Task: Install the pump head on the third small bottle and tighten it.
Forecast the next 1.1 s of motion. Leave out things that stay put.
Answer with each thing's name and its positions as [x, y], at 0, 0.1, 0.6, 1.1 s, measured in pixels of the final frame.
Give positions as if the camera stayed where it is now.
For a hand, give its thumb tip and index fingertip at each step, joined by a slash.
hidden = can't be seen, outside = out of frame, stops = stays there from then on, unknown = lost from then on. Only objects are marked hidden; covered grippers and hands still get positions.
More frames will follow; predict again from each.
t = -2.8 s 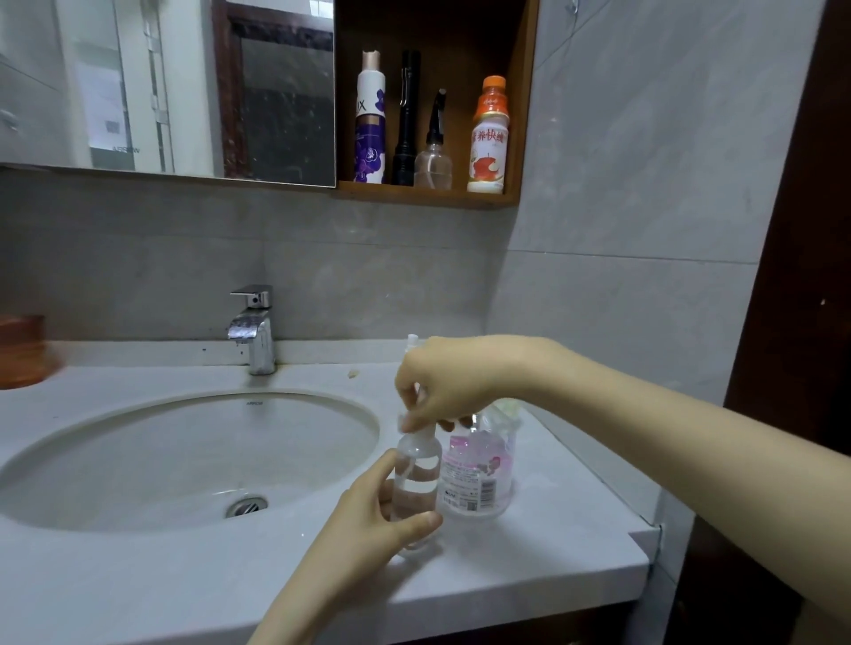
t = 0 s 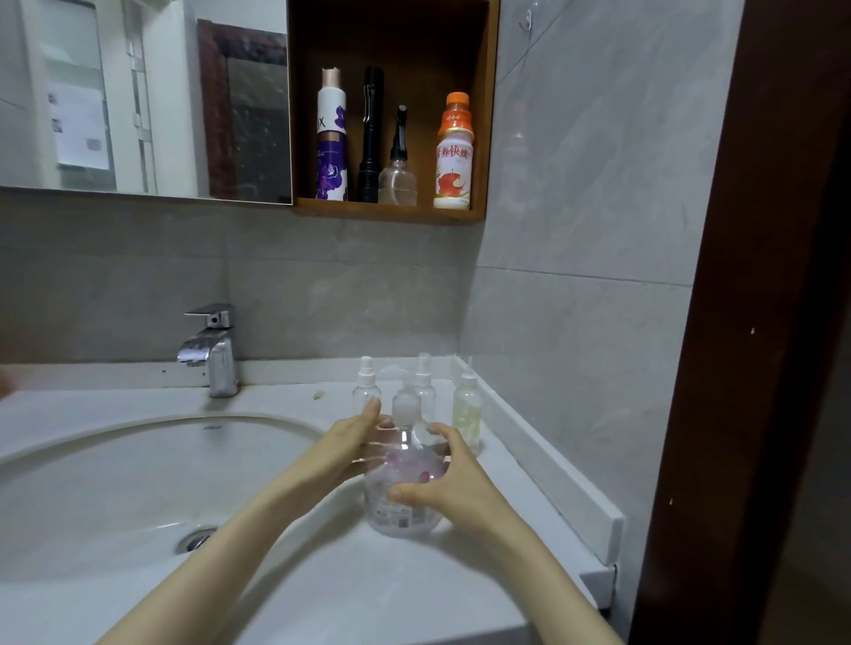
large clear bottle with pink label: [403, 479] [397, 478] [384, 471] [389, 472]
left hand: [385, 399]/[405, 429] [409, 442]/[397, 428] [390, 492]/[369, 422] [398, 489]/[374, 427]
right hand: [384, 499]/[421, 424] [385, 502]/[418, 442] [386, 508]/[403, 433] [390, 499]/[402, 437]

